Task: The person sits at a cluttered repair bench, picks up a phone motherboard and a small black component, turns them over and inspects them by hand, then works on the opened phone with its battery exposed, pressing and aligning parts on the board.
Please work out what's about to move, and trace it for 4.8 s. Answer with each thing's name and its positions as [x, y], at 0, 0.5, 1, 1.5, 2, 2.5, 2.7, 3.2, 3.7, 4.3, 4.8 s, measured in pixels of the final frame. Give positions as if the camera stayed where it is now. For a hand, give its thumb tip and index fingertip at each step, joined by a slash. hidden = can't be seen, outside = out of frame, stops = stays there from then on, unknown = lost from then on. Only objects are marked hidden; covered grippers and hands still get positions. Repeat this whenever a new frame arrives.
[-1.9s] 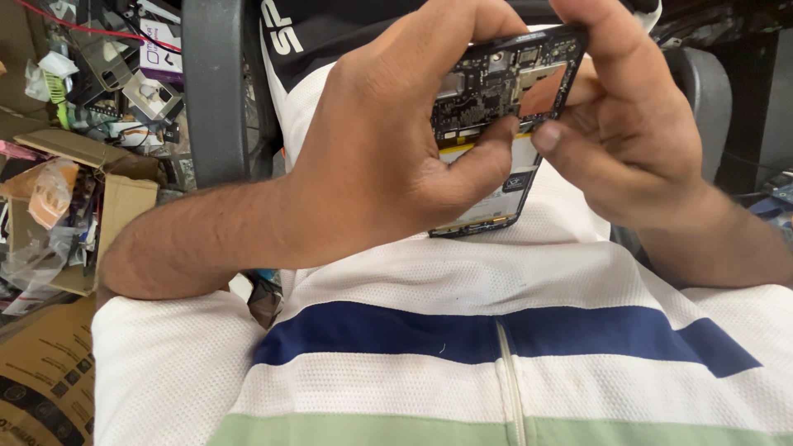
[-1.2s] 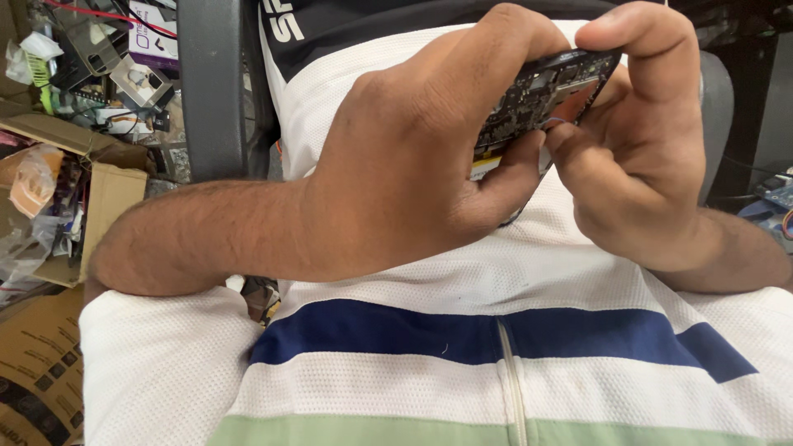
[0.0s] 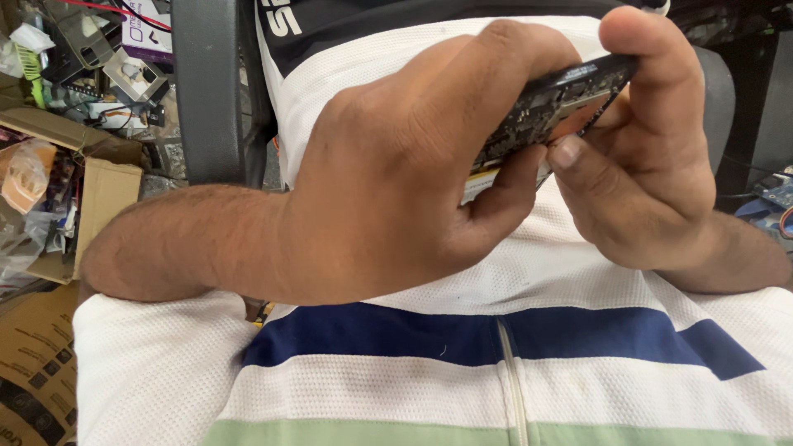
opened smartphone with exposed battery: [530, 139] [531, 146] [520, 139] [518, 142] [518, 44] [585, 55] [554, 75] [532, 85] [540, 78] [540, 67] [518, 64]
left hand: [524, 145]/[542, 87] [511, 157]/[547, 79] [479, 149]/[548, 34] [475, 144]/[545, 39] [471, 20]/outside [464, 119]/[497, 26] [455, 90]/[453, 82] [479, 91]/[486, 85] [471, 91]/[473, 91] [491, 85]/[495, 89] [491, 53]/[474, 37]
right hand: [561, 146]/[616, 16] [571, 155]/[625, 20] [574, 131]/[617, 11] [568, 131]/[616, 19] [487, 147]/outside [547, 150]/outside [543, 185]/outside [544, 164]/[536, 27] [529, 167]/[543, 12] [531, 149]/[536, 20] [529, 89]/[493, 33]

